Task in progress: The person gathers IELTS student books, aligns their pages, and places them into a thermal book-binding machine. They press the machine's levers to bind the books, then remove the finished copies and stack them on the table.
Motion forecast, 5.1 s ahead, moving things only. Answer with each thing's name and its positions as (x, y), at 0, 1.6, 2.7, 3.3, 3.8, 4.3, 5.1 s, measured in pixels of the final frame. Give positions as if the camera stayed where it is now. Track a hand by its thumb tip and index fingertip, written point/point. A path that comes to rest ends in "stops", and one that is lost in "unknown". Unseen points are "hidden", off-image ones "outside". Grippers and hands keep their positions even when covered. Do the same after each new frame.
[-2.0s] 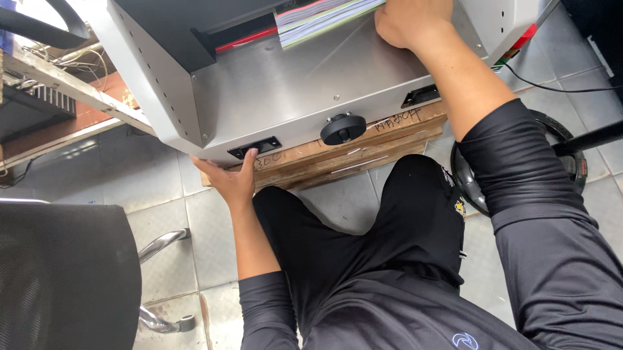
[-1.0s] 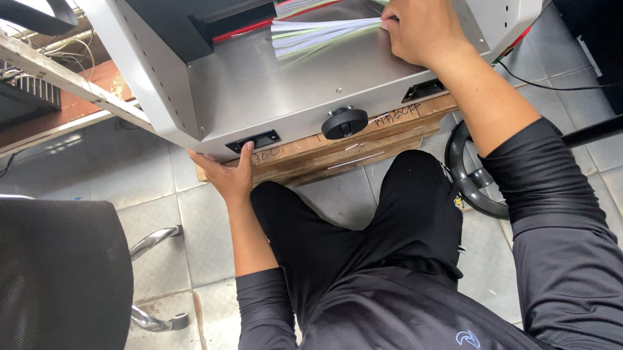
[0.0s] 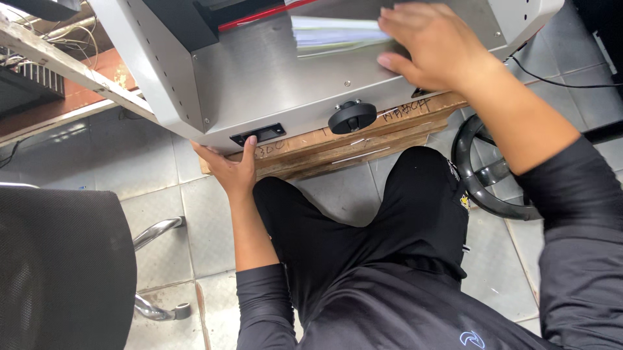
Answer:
bunch of paper trimmings: (343, 35) hidden (499, 66) stops
stack of green Listen & Read IELTS books: (298, 2) (298, 2) (298, 2) outside outside outside (309, 18)
left hand: (255, 138)/(193, 129) (231, 170)/(180, 162) (285, 13)/(255, 23) (268, 10)/(246, 24) (257, 32)/(243, 26) (262, 28)/(260, 21) (267, 26)/(245, 20)
right hand: (382, 59)/(387, 23) (493, 19)/(493, 19) (401, 16)/(403, 3) (399, 6)/outside (369, 11)/outside (373, 17)/outside (365, 18)/(374, 34)

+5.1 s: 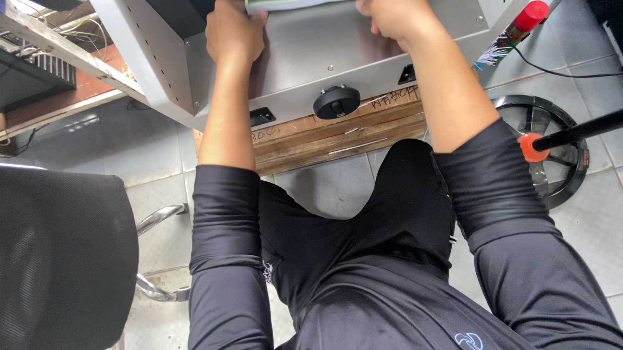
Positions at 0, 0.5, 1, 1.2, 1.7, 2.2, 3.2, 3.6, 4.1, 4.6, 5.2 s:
stack of green Listen & Read IELTS books: (302, 4) (296, 1) (313, 8) (324, 14) (357, 43) (361, 123) outside hidden outside outside outside
left hand: (262, 12)/(241, 7) (247, 9)/(248, 17) (276, 33)/(266, 36) (295, 54)/(283, 55) (321, 199)/(310, 155) (334, 178)/(337, 176) unknown

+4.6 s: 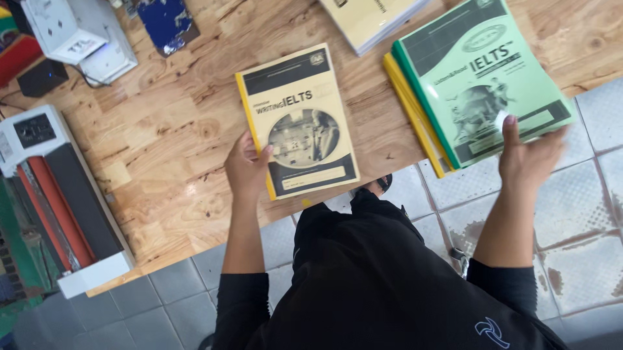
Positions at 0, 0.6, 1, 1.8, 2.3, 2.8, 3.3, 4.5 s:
stack of green Listen & Read IELTS books: (482, 83) (488, 100) stops
stack of yellow Writing IELTS books: (298, 122) (330, 111) (346, 113) (342, 131) (350, 144) (347, 137) (349, 138) (340, 145)
left hand: (271, 146)/(250, 128) (302, 151)/(270, 126) (310, 133)/(298, 120) (307, 163)/(292, 137) (295, 155)/(280, 125) (307, 162)/(293, 134) (314, 156)/(296, 136) (313, 159)/(300, 133)
right hand: (508, 120)/(555, 109) (346, 146)/(365, 120) (359, 146)/(375, 124) (353, 176)/(380, 123) (349, 165)/(366, 146) (347, 168)/(362, 146) (308, 209)/(320, 130) (310, 180)/(310, 155)

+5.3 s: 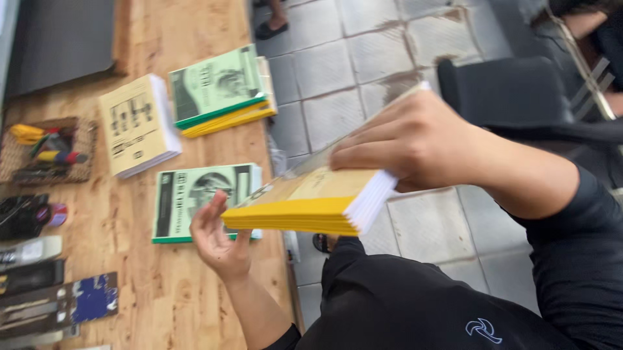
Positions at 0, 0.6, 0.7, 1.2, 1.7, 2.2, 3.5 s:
stack of yellow Writing IELTS books: (321, 180) outside outside outside outside outside outside
left hand: (253, 223)/(213, 203) (554, 261)/(551, 227) (573, 263)/(566, 232) (507, 301)/(491, 292) (545, 346)/(531, 338) outside outside
right hand: (360, 186)/(342, 162) outside outside outside outside outside outside

